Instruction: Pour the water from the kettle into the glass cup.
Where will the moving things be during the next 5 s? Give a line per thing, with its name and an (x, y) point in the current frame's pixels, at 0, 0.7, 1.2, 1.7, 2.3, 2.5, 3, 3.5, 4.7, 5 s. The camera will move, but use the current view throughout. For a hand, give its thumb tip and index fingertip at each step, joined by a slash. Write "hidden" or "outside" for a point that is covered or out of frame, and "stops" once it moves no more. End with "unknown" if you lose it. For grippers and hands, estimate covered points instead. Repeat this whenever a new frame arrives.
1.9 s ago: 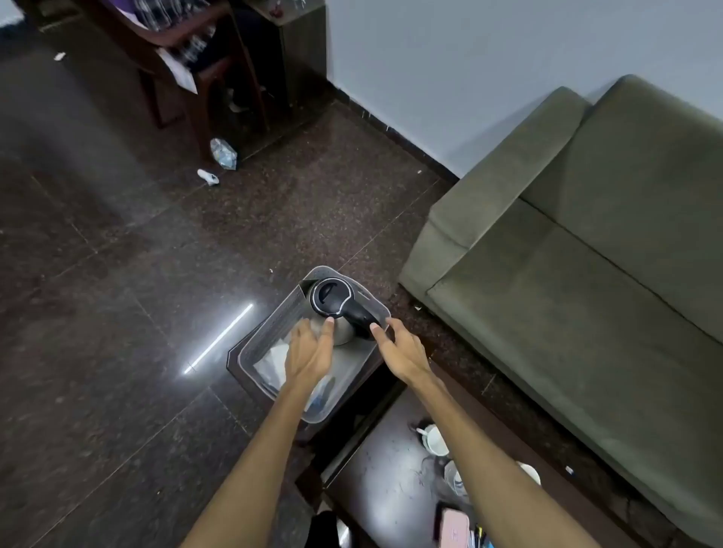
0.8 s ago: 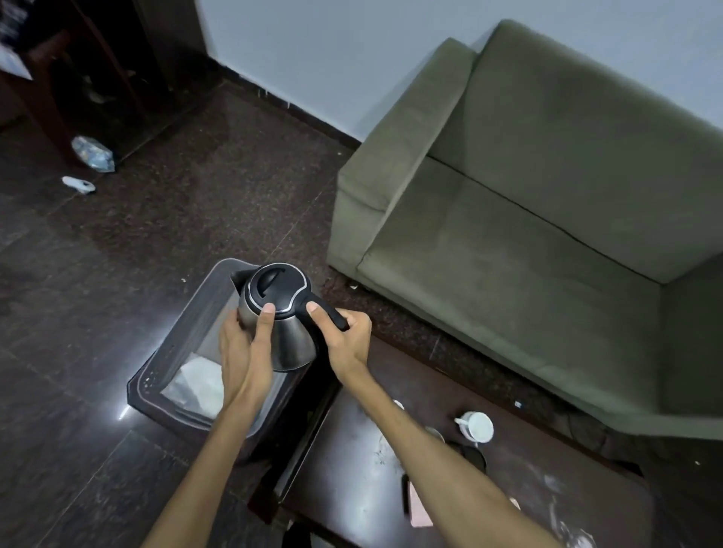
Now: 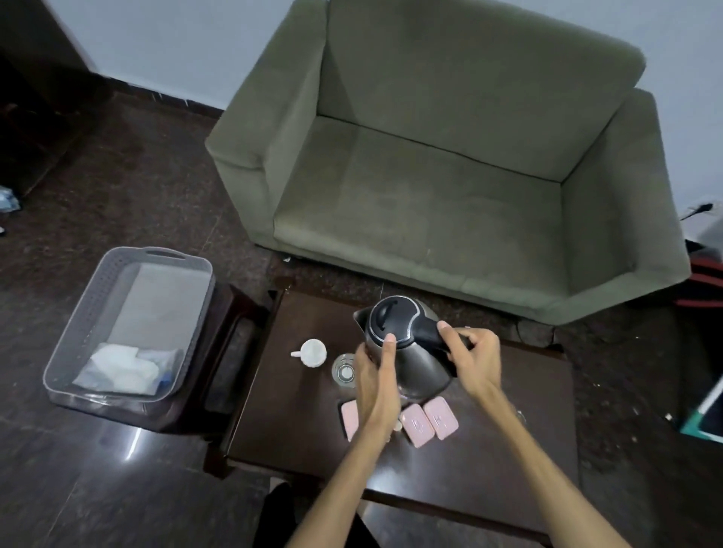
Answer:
steel kettle with black lid: (407, 345) (412, 392) (406, 391) (405, 386) (403, 387) (404, 387) (410, 392) (406, 387) (148, 266) (119, 262)
left hand: (390, 332)/(380, 338) (376, 379)/(395, 385) (366, 375)/(388, 389) (363, 371)/(386, 384) (362, 371)/(385, 386) (361, 370)/(384, 385) (365, 372)/(388, 385) (373, 368)/(390, 380) (111, 263)/(114, 270) (84, 256)/(85, 262)
right hand: (441, 321)/(463, 358) (409, 362)/(440, 382) (386, 351)/(414, 369) (384, 347)/(412, 365) (376, 347)/(404, 363) (379, 348)/(406, 364) (386, 349)/(413, 370) (403, 351)/(436, 369) (181, 244)/(206, 277) (144, 244)/(160, 271)

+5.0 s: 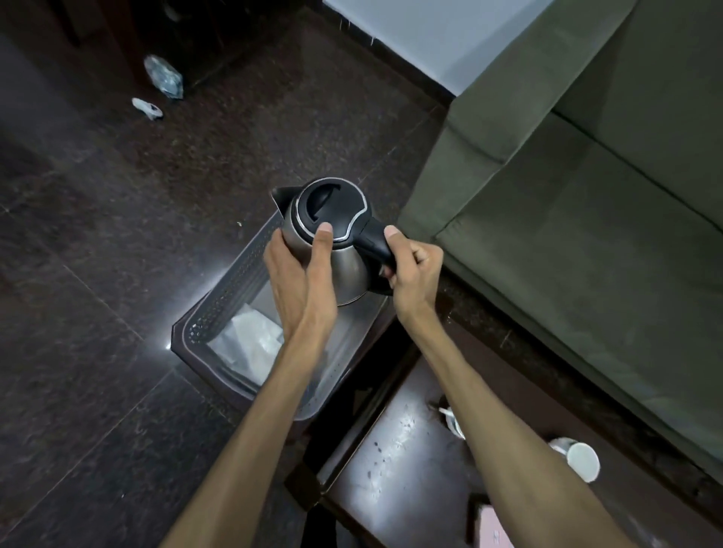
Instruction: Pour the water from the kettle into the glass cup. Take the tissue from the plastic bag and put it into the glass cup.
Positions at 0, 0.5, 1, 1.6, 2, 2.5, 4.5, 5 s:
steel kettle with black lid: (333, 235) (315, 250) stops
clear zip bag with blue seal: (249, 345) (249, 345) (249, 345) (274, 350) (377, 357) (485, 420) (578, 500) outside
white tissue: (254, 341) (254, 341) (254, 341) (270, 337) (382, 335) (459, 370) hidden (636, 522)
left hand: (323, 224)/(298, 221) (306, 240)/(281, 233) (271, 325)/(268, 306) (240, 383)/(244, 366) (344, 379)/(360, 381) (515, 436)/(532, 446) (574, 525)/(585, 524) (562, 509)/(583, 504)
right hand: (385, 229)/(392, 277) (364, 240)/(371, 282) (372, 310)/(367, 312) (321, 344)/(320, 353) (404, 395)/(391, 386) (595, 484)/(592, 473) (571, 522)/outside outside

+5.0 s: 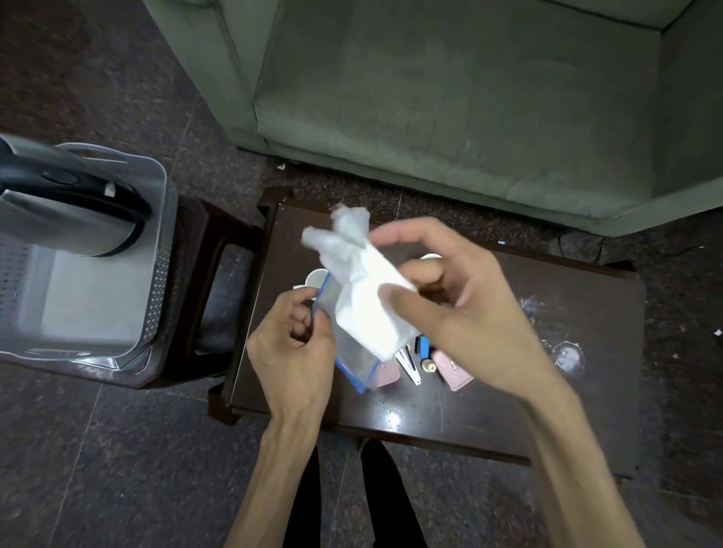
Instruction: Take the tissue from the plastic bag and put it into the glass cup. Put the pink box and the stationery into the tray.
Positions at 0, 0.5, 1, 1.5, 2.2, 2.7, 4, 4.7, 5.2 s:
clear zip bag with blue seal: (350, 345) (368, 388) (387, 396) (383, 404) (318, 388) (316, 343) (210, 316) (84, 307) (94, 311)
white tissue: (364, 285) (377, 318) (421, 337) (435, 323) (417, 316) (418, 304) stops
left hand: (317, 308)/(322, 294) (360, 317)/(372, 282) (381, 327)/(407, 314) (381, 351)/(397, 331) (301, 345)/(318, 333) (294, 307)/(305, 294) (146, 315)/(137, 280) outside (92, 341)/(82, 325)
right hand: (388, 297)/(371, 244) (398, 332)/(377, 301) (410, 342)/(407, 281) (445, 294)/(447, 303) (430, 308)/(432, 299) (415, 305)/(423, 291) (238, 311)/(228, 273) (100, 284)/(106, 268) (116, 311)/(116, 287)

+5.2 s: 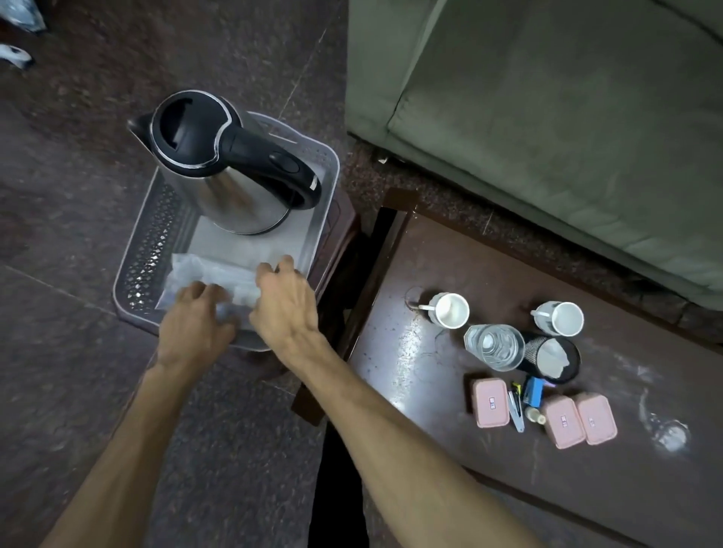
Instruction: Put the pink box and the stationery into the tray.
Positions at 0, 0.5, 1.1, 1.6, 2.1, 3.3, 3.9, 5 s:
clear zip bag with blue seal: (212, 285) (195, 285) stops
small pink box: (490, 402) (490, 402) (490, 402) (495, 405) (488, 408) (294, 338) (252, 313) (252, 315)
small pink box: (595, 418) (595, 418) (595, 418) (595, 418) (590, 412) (345, 301) (265, 279) (276, 279)
left hand: (227, 323)/(218, 305) (314, 350)/(321, 341) (472, 394)/(477, 391) (493, 411)/(466, 391) (477, 419)/(473, 413) (291, 363)/(263, 343) (238, 333)/(219, 331) (471, 402)/(473, 399)
right hand: (266, 302)/(268, 276) (360, 338)/(355, 329) (531, 399)/(530, 390) (580, 429)/(581, 421) (611, 431)/(611, 419) (380, 307)/(366, 298) (294, 277)/(286, 271) (547, 411)/(545, 403)

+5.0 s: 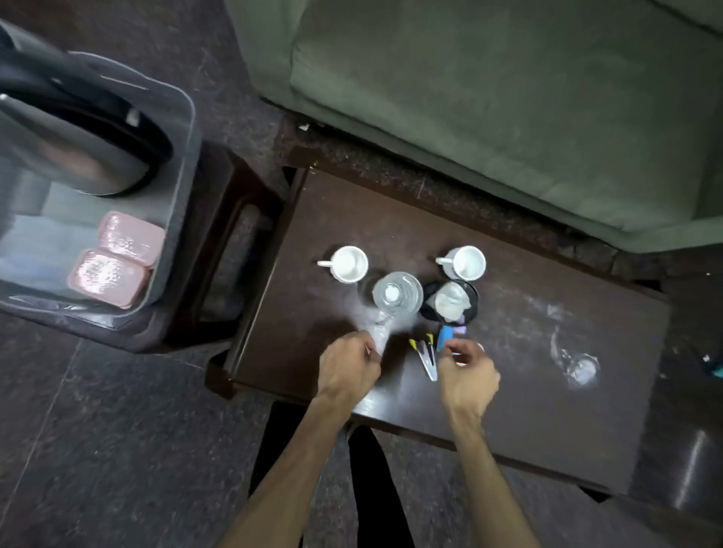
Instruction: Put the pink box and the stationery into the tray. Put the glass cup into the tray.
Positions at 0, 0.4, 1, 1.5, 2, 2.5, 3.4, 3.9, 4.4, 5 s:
small pink box: (473, 366) (473, 366) (495, 370) (424, 368) (179, 281) (40, 224) (69, 237) stops
bunch of yellow-tipped metal cutters: (425, 355) (425, 350) (419, 346) (356, 366) (128, 332) outside (112, 261) (100, 274) stops
white mug: (348, 264) (348, 264) (348, 264) (348, 264) (348, 264) (348, 264) (348, 264) (348, 264) (351, 265) (330, 233)
white mug: (465, 263) (465, 263) (465, 263) (465, 263) (465, 263) (465, 263) (465, 263) (465, 263) (466, 264) (452, 217)
left hand: (370, 352)/(374, 349) (449, 376)/(445, 374) (446, 355)/(406, 339) (375, 374)/(356, 357) (136, 340)/(93, 312) outside (114, 269)/(99, 232) (253, 292)/(259, 283) (349, 285)/(349, 266) (335, 259)/(334, 259)
right hand: (444, 352)/(442, 345) (483, 378)/(482, 369) (514, 385)/(512, 377) (448, 375)/(443, 369) (206, 289)/(196, 283) (35, 237)/(58, 242) (164, 265)/(155, 262) (310, 295)/(300, 290) (491, 280)/(475, 260) (449, 242)/(452, 233)

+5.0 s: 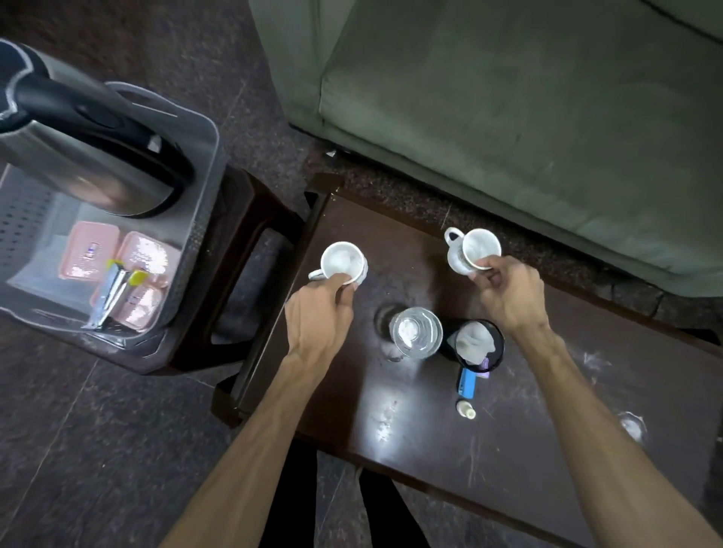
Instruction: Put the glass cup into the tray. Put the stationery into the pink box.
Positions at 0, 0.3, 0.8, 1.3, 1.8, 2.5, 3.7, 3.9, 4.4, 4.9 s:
white mug: (343, 263) (240, 229) outside outside outside outside hidden hidden hidden hidden
white mug: (476, 251) (336, 203) (20, 205) outside (9, 215) outside hidden hidden hidden hidden
small blue stapler: (467, 383) (467, 383) (467, 383) (467, 383) (467, 383) (467, 383) (463, 378) (449, 387) (456, 411) (440, 405)
small purple eraser: (482, 373) (482, 373) (482, 373) (482, 373) (482, 373) (482, 373) (483, 396) (483, 400) (473, 434) hidden
left hand: (347, 290)/(346, 289) (257, 256)/(257, 249) outside (35, 290)/(43, 290) (44, 287)/(48, 283) (207, 303)/(200, 310) (470, 384)/(456, 380) (453, 392)/(446, 393) (462, 416)/(455, 414) (445, 410)/(438, 407)
right hand: (471, 277)/(475, 267) (341, 238)/(339, 224) (58, 239)/(61, 231) (47, 221)/(49, 215) (54, 246)/(62, 227) (188, 269)/(180, 263) (490, 373)/(488, 370) (498, 394)/(496, 385) (476, 434)/(471, 398) (453, 415)/(454, 403)

